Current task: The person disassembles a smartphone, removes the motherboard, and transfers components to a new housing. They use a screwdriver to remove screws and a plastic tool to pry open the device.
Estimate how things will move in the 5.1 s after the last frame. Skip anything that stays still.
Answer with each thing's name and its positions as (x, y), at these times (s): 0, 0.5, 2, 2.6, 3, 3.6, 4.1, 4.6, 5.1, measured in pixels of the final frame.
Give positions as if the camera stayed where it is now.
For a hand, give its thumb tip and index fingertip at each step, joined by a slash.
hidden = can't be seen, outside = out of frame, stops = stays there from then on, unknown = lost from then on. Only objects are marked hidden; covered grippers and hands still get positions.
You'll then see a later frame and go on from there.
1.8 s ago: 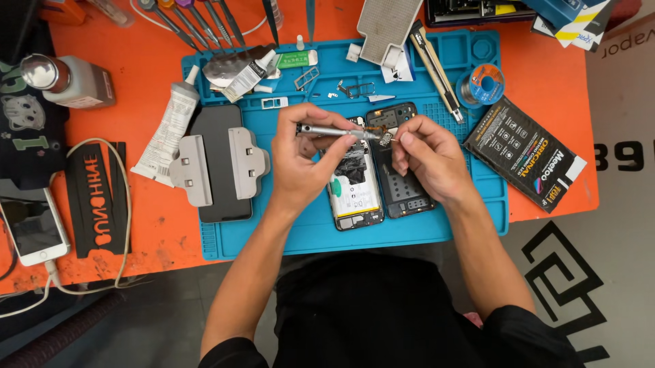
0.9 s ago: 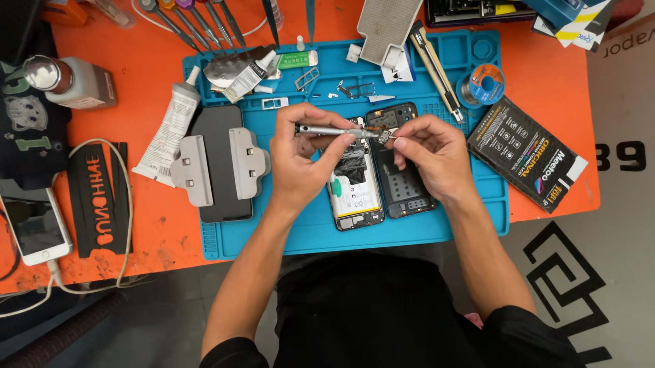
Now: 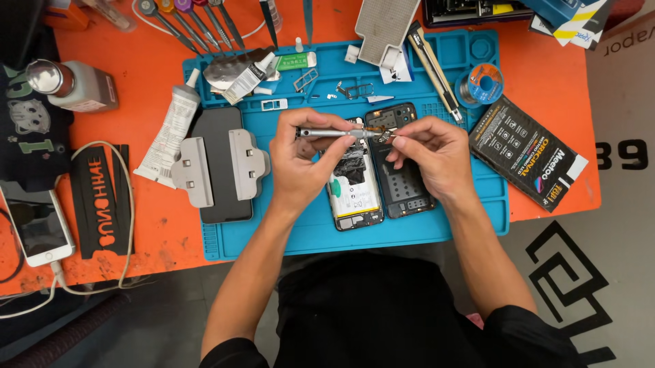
silver precision screwdriver: (339, 133) (335, 131) (322, 117) (325, 117) hidden hidden hidden hidden hidden
left hand: (352, 139)/(325, 123) (348, 130)/(328, 99) (334, 111)/(307, 87) (337, 112)/(312, 86) (377, 142)/(379, 115) (386, 143)/(396, 139) (382, 140)/(394, 136) (383, 140)/(392, 134) (373, 141)/(396, 131)
right hand: (394, 140)/(397, 132) (379, 148)/(378, 140) (370, 175)/(363, 167) (370, 175)/(363, 167) (369, 176)/(366, 169) stops

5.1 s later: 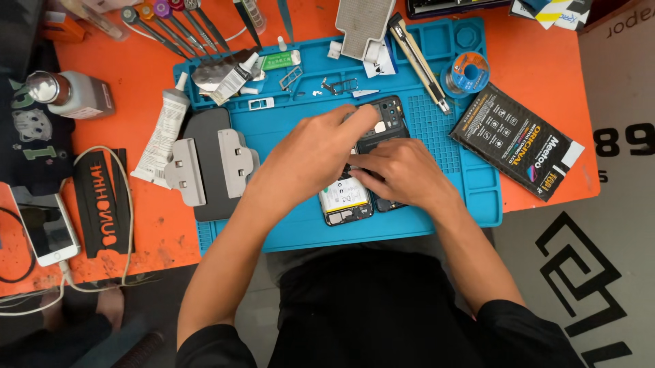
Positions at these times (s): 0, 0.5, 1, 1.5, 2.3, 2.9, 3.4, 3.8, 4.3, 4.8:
silver precision screwdriver: hidden hidden hidden (310, 112) (314, 123) (317, 123) (317, 121) (318, 136) (321, 137) (323, 134)
left hand: (351, 134)/(371, 123) (355, 133)/(367, 130) (357, 132)/(361, 120) (326, 109)/(302, 84) (313, 117)/(290, 93) (325, 123)/(301, 96) (312, 112)/(293, 91) (312, 135)/(307, 92) (331, 146)/(305, 102) (334, 143)/(317, 111)
right hand: (352, 169)/(351, 166) (352, 167)/(352, 165) (353, 170)/(353, 168) (354, 166)/(349, 163) (372, 141)/(366, 137) (377, 132)/(372, 131) (376, 131)/(372, 131) (364, 151)/(359, 148) (365, 166)/(361, 155) (364, 149)/(362, 148)

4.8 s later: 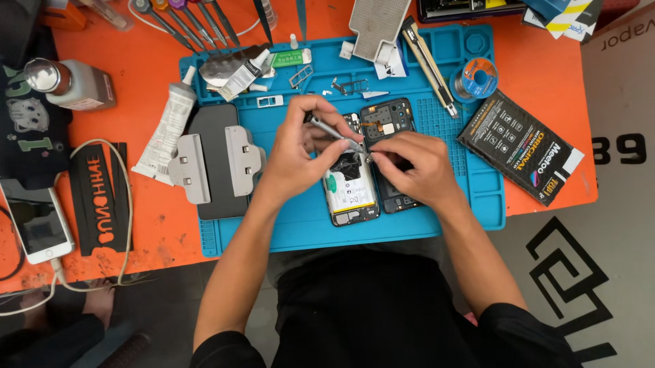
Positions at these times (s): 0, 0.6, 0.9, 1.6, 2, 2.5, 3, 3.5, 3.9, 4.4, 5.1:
silver precision screwdriver: (336, 134) (342, 136) (330, 126) (333, 127) (332, 127) (324, 121) (325, 121) (327, 122) (329, 123) (331, 124) (336, 127)
small metal bracket: (369, 156) hidden hidden (393, 141) (392, 141) (386, 133) (388, 138) (384, 134) stops
left hand: (346, 143)/(331, 111) (353, 142)/(343, 117) (338, 130)/(317, 101) (343, 131)/(311, 103) (344, 131)/(312, 104) (333, 124)/(301, 97) (333, 123)/(302, 97) (335, 124)/(304, 99) (338, 126)/(307, 101) (341, 128)/(314, 103) (344, 131)/(317, 106)
right hand: (374, 150)/(372, 149) (377, 145)/(373, 148) (390, 137)/(388, 141) (404, 137)/(399, 148) (400, 139)/(395, 149) (402, 135)/(399, 143) (395, 142)/(401, 139) (388, 142)/(391, 132) (386, 140)/(391, 133) stops

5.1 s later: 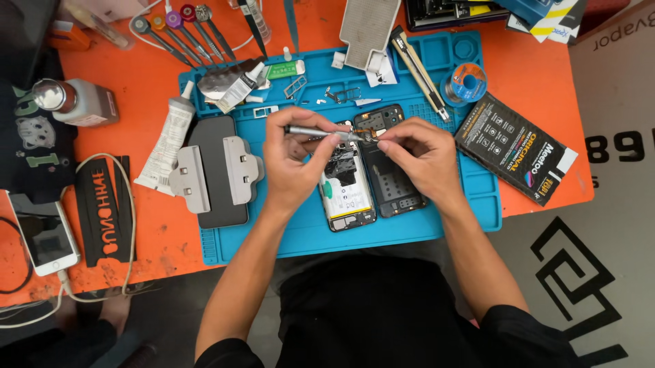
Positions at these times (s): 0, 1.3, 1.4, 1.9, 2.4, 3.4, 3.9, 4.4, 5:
left hand: (336, 138)/(309, 115) (335, 136)/(306, 114) (336, 136)/(307, 116) (340, 141)/(314, 123) (339, 135)/(311, 107) (353, 140)/(351, 111) (353, 148)/(377, 126) (353, 135)/(359, 131) (348, 146)/(373, 132)
right hand: (378, 140)/(380, 136) (379, 142)/(383, 136) (379, 142)/(382, 136) (378, 141)/(383, 137) (374, 149)/(378, 120) (377, 147)/(379, 123) (375, 149)/(377, 125) stops

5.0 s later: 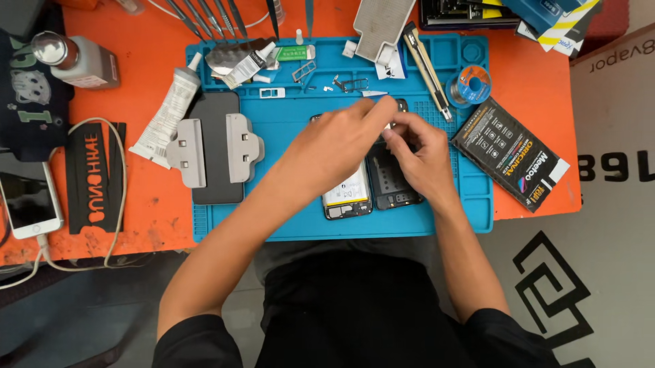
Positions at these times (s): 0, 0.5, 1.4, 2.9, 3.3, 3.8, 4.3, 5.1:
silver precision screwdriver: hidden hidden hidden (334, 115) (335, 115) (336, 117) (297, 116) (300, 118)
left hand: (357, 130)/(385, 117) (363, 130)/(387, 121) (357, 134)/(380, 122) (341, 120)/(313, 97) (343, 121)/(315, 99) (343, 121)/(316, 97) (311, 110)/(283, 90) (310, 114)/(288, 95)
right hand: (387, 131)/(383, 120) (382, 132)/(384, 124) (387, 135)/(379, 120) (380, 133)/(389, 113) (380, 133)/(391, 112) (379, 137)/(387, 116) (362, 150)/(355, 142) (357, 156)/(354, 153)

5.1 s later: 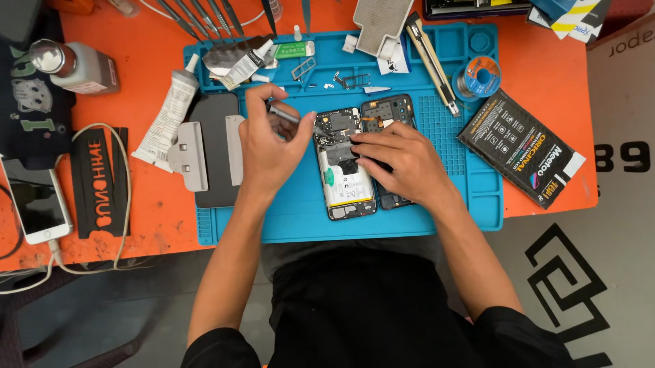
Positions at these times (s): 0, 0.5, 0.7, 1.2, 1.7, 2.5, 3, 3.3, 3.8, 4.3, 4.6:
silver precision screwdriver: (297, 120) (306, 127) (303, 122) (297, 119) hidden hidden hidden hidden (298, 117) (319, 134) (322, 139)
left hand: (307, 114)/(283, 96) (321, 122)/(300, 108) (316, 117)/(292, 102) (309, 111)/(283, 95) (339, 131)/(334, 118) (344, 135)/(351, 133) (346, 132)/(357, 131) (333, 129)/(346, 133) (309, 125)/(294, 94) (325, 140)/(300, 122) (330, 143)/(308, 126)
right hand: (357, 156)/(354, 152) (357, 155)/(353, 152) (357, 155)/(353, 152) (357, 156)/(353, 152) (357, 156)/(355, 151) (355, 158)/(354, 152) (355, 157)/(352, 153) (356, 156)/(352, 153) (356, 155)/(349, 146) (368, 144)/(365, 138) (360, 150)/(356, 139)

